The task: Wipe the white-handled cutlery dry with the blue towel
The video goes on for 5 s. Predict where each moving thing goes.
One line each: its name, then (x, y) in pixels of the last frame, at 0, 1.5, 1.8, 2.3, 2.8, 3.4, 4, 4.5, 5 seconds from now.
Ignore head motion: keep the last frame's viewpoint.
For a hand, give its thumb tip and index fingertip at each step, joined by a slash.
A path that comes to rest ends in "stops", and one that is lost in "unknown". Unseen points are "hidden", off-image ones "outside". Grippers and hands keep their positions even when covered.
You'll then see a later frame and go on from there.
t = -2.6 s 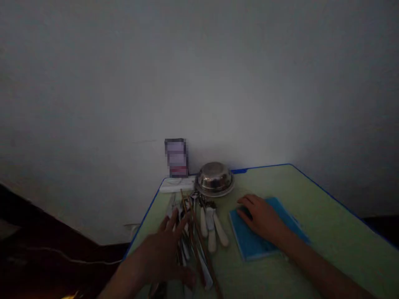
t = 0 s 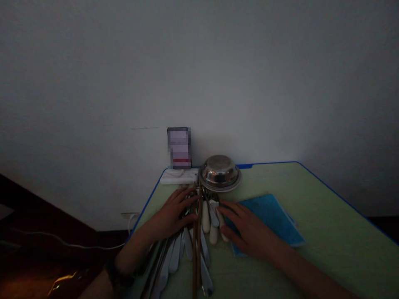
blue towel: (264, 223) (264, 223) (264, 223) (264, 223) (264, 223) (264, 223) (274, 220) (288, 225) (286, 172)
white-handled fork: (221, 222) (221, 222) (221, 222) (221, 222) (221, 222) (221, 222) (229, 214) (237, 208) (249, 162)
left hand: (196, 217)/(201, 196) (204, 243)/(203, 199) (182, 197)/(180, 195) (194, 206)/(191, 205) (209, 199)/(209, 192) (209, 206)/(210, 199) (225, 214)/(221, 205) (237, 218)/(231, 215) (237, 173)/(236, 181)
right hand: (222, 229)/(217, 208) (228, 219)/(224, 205) (228, 219)/(223, 204) unknown

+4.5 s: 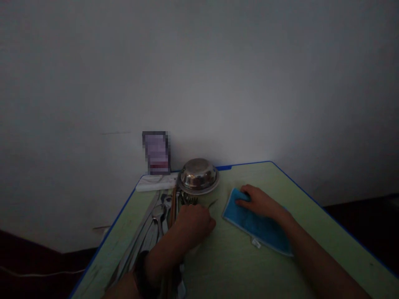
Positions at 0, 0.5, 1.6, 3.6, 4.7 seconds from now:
blue towel: (257, 222) (247, 174) (215, 149) (219, 151) (223, 158)
white-handled fork: (207, 211) (203, 172) (192, 162) (210, 168) (207, 161)
left hand: (211, 220)/(207, 218) (204, 177)/(205, 185) (198, 165)/(195, 183) (213, 175)/(207, 193) (208, 170)/(203, 190)
right hand: (238, 201)/(241, 199) (243, 148)/(241, 154) (216, 151)/(214, 144) (224, 145)/(221, 158) (258, 134)/(224, 138)

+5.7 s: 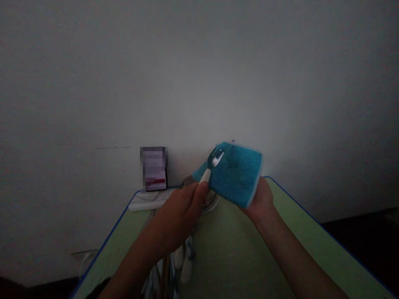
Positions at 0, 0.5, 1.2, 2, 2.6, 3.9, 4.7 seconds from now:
blue towel: (232, 173) (218, 172) (216, 179) (225, 172) (222, 168) (230, 210) (219, 177)
white-handled fork: (206, 176) hidden hidden (216, 194) (213, 180) (202, 202) (201, 189)
left hand: (209, 184)/(207, 207) (223, 203)/(221, 222) (206, 195)/(193, 220) (220, 197)/(216, 214) (210, 191)/(210, 208) (197, 205)/(194, 217) (192, 189)/(181, 212)
right hand: (242, 159)/(228, 152) (223, 167)/(218, 167) (221, 171)/(215, 172) (233, 158)/(226, 163) (237, 155)/(228, 160) (224, 203)/(228, 208) (222, 172)/(218, 176)

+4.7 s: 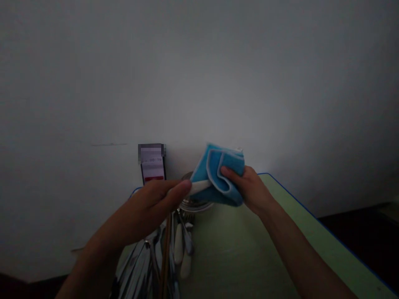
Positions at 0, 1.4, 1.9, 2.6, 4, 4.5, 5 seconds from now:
blue towel: (218, 174) (224, 165) (218, 166) (217, 166) (228, 161) (206, 184) (201, 190)
white-handled fork: (199, 187) (217, 189) (213, 190) (211, 190) (198, 173) (197, 157) (175, 160)
left hand: (190, 186)/(179, 209) (219, 201)/(217, 209) (217, 200)/(213, 212) (214, 197)/(210, 215) (201, 183)/(193, 207) (189, 172)/(201, 177) (191, 176)/(186, 188)
right hand: (221, 169)/(217, 173) (227, 159)/(219, 162) (220, 167)/(217, 168) (218, 173)/(219, 165) (233, 162)/(233, 161) (219, 178)/(219, 172) (212, 182)/(218, 176)

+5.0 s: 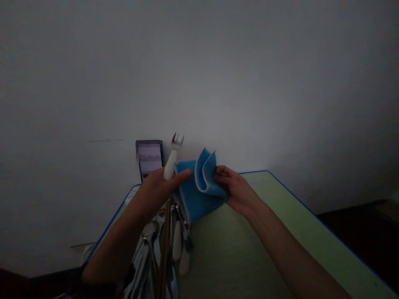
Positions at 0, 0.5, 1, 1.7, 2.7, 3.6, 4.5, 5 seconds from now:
blue towel: (199, 186) (197, 188) (204, 189) (212, 205) (220, 210) (209, 191) (230, 157) (222, 153)
white-handled fork: (173, 156) (170, 151) (167, 157) (180, 162) (199, 169) (188, 169) (211, 176) (214, 187)
left hand: (190, 172)/(184, 185) (186, 176)/(169, 183) (179, 182)/(187, 177) (188, 186)/(191, 185) (208, 202)/(205, 199) (197, 205)/(188, 200) (217, 193)/(209, 209) (222, 204)/(213, 215)
right hand: (211, 178)/(217, 172) (215, 178)/(220, 164) (236, 171)/(231, 173) (232, 191)/(227, 182) (222, 198)/(220, 185) (229, 188)/(227, 183) (236, 155)/(232, 158) (224, 156)/(215, 156)

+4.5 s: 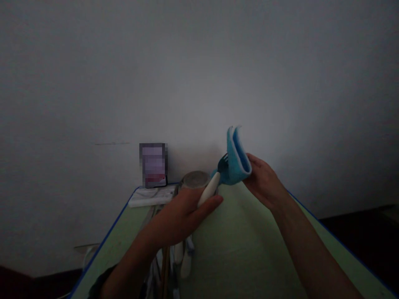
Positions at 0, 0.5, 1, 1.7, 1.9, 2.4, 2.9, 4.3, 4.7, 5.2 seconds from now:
blue towel: (233, 161) (225, 157) (222, 180) (218, 178) (223, 184) (238, 191) (235, 195) (231, 182) (228, 164) (224, 168)
white-handled fork: (214, 180) (218, 191) (196, 192) (197, 182) (199, 183) (209, 188) (208, 188) (197, 187) (209, 179) (205, 175)
left hand: (221, 197)/(212, 213) (226, 209)/(217, 220) (196, 197)/(194, 206) (192, 178)/(190, 197) (194, 178)/(190, 191) (209, 200)/(201, 203) (213, 196)/(210, 191) (190, 196)/(189, 204) (208, 195)/(207, 200) (201, 196)/(205, 200)
right hand: (240, 159)/(235, 162) (228, 161)/(219, 160) (224, 189)/(216, 177) (221, 171)/(212, 174) (228, 188)/(216, 177) (229, 181)/(225, 184) (229, 184)/(224, 187) (232, 178)/(225, 171) (226, 165)/(220, 161) (231, 161)/(230, 160)

